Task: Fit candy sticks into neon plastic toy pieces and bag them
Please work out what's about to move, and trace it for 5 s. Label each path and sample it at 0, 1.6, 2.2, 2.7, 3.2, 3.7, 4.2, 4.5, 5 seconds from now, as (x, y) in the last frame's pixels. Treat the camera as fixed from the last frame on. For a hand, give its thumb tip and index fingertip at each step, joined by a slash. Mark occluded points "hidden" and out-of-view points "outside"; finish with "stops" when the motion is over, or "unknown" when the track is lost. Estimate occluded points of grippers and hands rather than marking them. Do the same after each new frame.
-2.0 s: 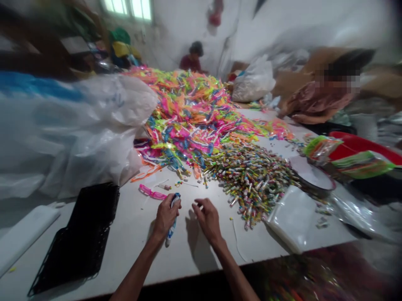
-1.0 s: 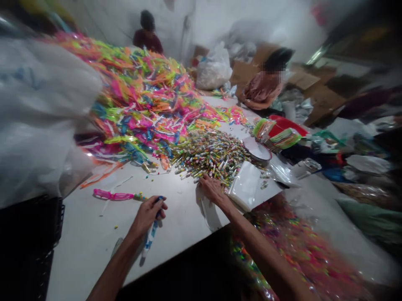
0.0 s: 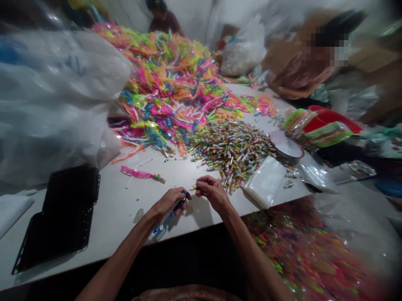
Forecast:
blue plastic toy piece: (168, 217) (139, 187) (139, 187) (139, 187) (139, 187) (139, 187) (139, 187) hidden hidden
wrapped candy stick: (192, 191) (173, 187) (173, 187) (173, 187) hidden hidden hidden hidden hidden
yellow plastic toy piece: hidden (154, 152) (157, 148) (173, 149) (144, 168) stops
orange plastic toy piece: hidden (137, 155) (139, 159) (145, 152) (134, 181) (173, 194) (176, 191) (182, 190) (183, 191)
yellow plastic toy piece: hidden hidden hidden hidden (135, 172) (167, 213) (164, 211) hidden hidden
wrapped candy stick: hidden hidden hidden hidden hidden hidden (196, 176) (190, 180) (191, 184)
left hand: (187, 196)/(191, 200) (148, 172)/(158, 164) (136, 154)/(138, 157) (142, 152)/(147, 150) (140, 156)/(143, 163) (179, 181)/(179, 183) (183, 179)/(183, 186) (188, 187)/(189, 188) (188, 190)/(188, 189)
right hand: (197, 183)/(198, 183) (166, 160)/(168, 155) (164, 158)/(167, 154) (179, 158)/(179, 160) (176, 164)/(174, 158) (214, 176)/(213, 177) (194, 169)/(195, 173) (191, 179)/(188, 184) (193, 183)/(189, 186)

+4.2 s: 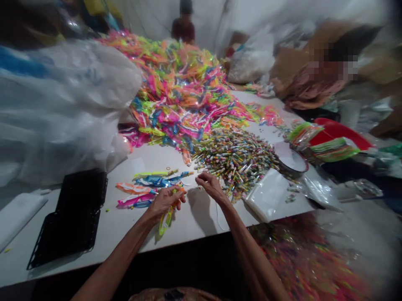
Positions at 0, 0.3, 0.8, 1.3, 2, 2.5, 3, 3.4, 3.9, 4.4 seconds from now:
orange plastic toy piece: (178, 199) (184, 198) (185, 199) (181, 198) (165, 190) (155, 194) (155, 194) (155, 194) (155, 194) hidden
yellow plastic toy piece: (166, 219) hidden hidden hidden hidden (143, 227) (154, 226) (174, 207) (179, 206) (127, 174)
wrapped candy stick: (199, 186) (193, 192) (193, 195) (189, 195) hidden hidden hidden hidden hidden hidden
wrapped candy stick: hidden hidden hidden hidden (205, 176) (184, 194) (187, 198) (187, 201) (184, 205) hidden
left hand: (186, 190)/(186, 196) (190, 198)/(191, 198) (190, 200)/(190, 199) (185, 200)/(188, 196) (165, 185)/(170, 175) (183, 198)/(180, 205) (187, 205)/(184, 210) (187, 203)/(183, 214) (186, 209)/(179, 219) (184, 161)/(190, 157)
right hand: (197, 179)/(197, 183) (193, 191)/(190, 194) (195, 195)/(191, 197) (188, 196)/(188, 197) (203, 181)/(203, 177) (190, 190)/(188, 191) (192, 193)/(190, 198) (189, 197)/(188, 203) (188, 200)/(186, 204) (222, 184)/(216, 183)

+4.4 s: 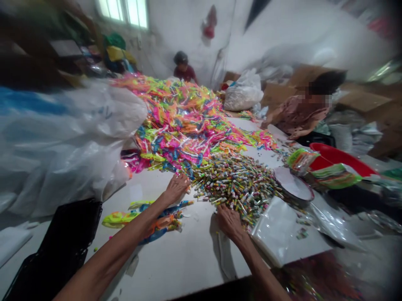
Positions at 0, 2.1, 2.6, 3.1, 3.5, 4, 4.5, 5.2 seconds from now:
orange plastic toy piece: hidden hidden hidden (147, 170) (175, 211) (174, 222) (173, 226) hidden
wrapped candy stick: hidden hidden (207, 200) (200, 206) (188, 204) (185, 208) (185, 219) hidden
left hand: (183, 190)/(190, 184) (182, 171)/(185, 173) (163, 180)/(163, 181) (156, 177)/(154, 172) (184, 207)/(182, 213) (182, 225)/(186, 222) (185, 221)/(183, 231) (162, 182)/(164, 180)
right hand: (224, 216)/(218, 214) (201, 194)/(198, 195) (206, 204)/(204, 203) (199, 205)/(200, 209) (193, 199)/(190, 204) (192, 212)/(187, 211) (190, 223)/(185, 220) (188, 185)/(188, 185)

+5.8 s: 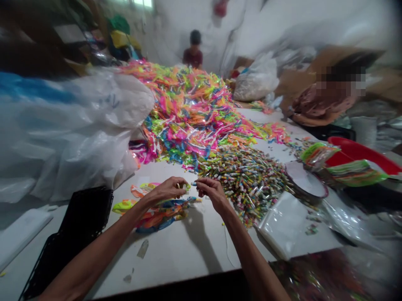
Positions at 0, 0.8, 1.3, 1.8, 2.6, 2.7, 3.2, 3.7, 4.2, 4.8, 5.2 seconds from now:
yellow plastic toy piece: (183, 188) (182, 209) hidden hidden hidden hidden hidden hidden hidden hidden hidden
wrapped candy stick: (194, 184) (190, 203) hidden hidden hidden hidden hidden hidden hidden hidden hidden
blue plastic toy piece: hidden hidden hidden hidden (175, 221) (175, 222) (173, 224) (166, 205) (158, 177) stops
wrapped candy stick: hidden hidden hidden hidden (201, 202) (201, 203) (196, 211) hidden hidden hidden hidden
green plastic toy piece: hidden hidden hidden hidden hidden hidden hidden hidden (198, 163) (203, 186) (199, 207)
wrapped candy stick: hidden hidden hidden hidden hidden hidden hidden hidden (209, 181) (216, 186) (210, 203)
left hand: (185, 190)/(190, 187) (189, 210)/(181, 217) (174, 173)/(174, 172) (191, 166)/(194, 169) (198, 210)/(198, 212) (198, 212)/(198, 213) (198, 216)/(193, 226) (176, 218)/(167, 220) (204, 171)/(205, 171) (209, 188)/(209, 186) (203, 209)/(207, 209)
right hand: (198, 183)/(195, 184) (190, 211)/(185, 208) (207, 177)/(202, 177) (206, 178)/(202, 177) (204, 205)/(198, 201) (204, 206)/(198, 202) (199, 217)/(193, 216) (199, 201)/(196, 195) (211, 181)/(208, 181) (218, 186)/(215, 187) (214, 205)/(209, 202)

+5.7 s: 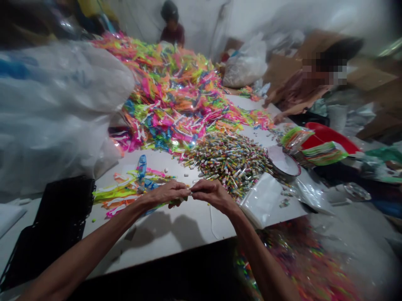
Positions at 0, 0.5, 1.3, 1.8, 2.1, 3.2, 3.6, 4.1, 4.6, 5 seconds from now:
yellow plastic toy piece: hidden hidden (174, 160) (169, 196) (164, 199) (168, 192) hidden hidden hidden hidden
wrapped candy stick: hidden hidden (198, 165) (186, 177) (190, 182) (182, 183) hidden hidden hidden hidden
green plastic toy piece: hidden hidden hidden hidden hidden hidden hidden (169, 153) (167, 201) (166, 193)
left hand: (191, 192)/(186, 200) (155, 177)/(153, 174) (175, 161)/(174, 165) (190, 181)/(187, 186) (187, 185)/(181, 190) (183, 184)/(177, 194) (157, 167)/(153, 168) (171, 156)/(168, 156) (183, 180)/(181, 186) (178, 183)/(177, 189)
right hand: (194, 196)/(190, 193) (192, 168)/(189, 168) (199, 158)/(200, 163) (188, 173)/(188, 175) (194, 176)/(194, 174) (184, 179)/(187, 181) (187, 169)/(190, 170) (192, 173)/(189, 174) (195, 169)/(193, 168) (188, 165)/(186, 166)

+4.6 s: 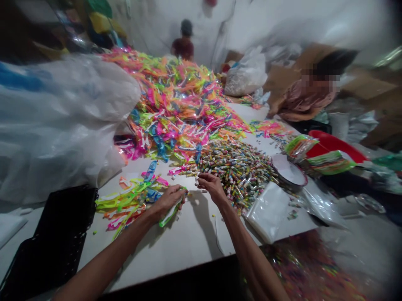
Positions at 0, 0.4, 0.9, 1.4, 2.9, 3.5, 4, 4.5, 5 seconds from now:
green plastic toy piece: (171, 212) (169, 204) (166, 215) (157, 219) hidden hidden hidden hidden hidden
pink plastic toy piece: (178, 172) (178, 172) (178, 172) (178, 172) hidden (178, 182) stops
yellow plastic toy piece: hidden hidden hidden hidden hidden (176, 159) (175, 162) (169, 208) (165, 212)
wrapped candy stick: hidden hidden hidden hidden hidden hidden (189, 184) (195, 189) (189, 194)
left hand: (187, 190)/(185, 196) (182, 193)/(180, 199) (183, 192)/(181, 197) (174, 194)/(175, 198) (183, 161)/(183, 162) (176, 170)/(182, 167) (180, 167)/(181, 167) (189, 191)/(189, 191) (188, 191)/(185, 202)
right hand: (199, 178)/(196, 177) (192, 174)/(189, 174) (192, 178)/(188, 172) (184, 180)/(182, 176) (182, 172)/(179, 168) (189, 184)/(188, 184) (190, 185)/(188, 185) (198, 183)/(197, 178) (193, 186)/(194, 186)

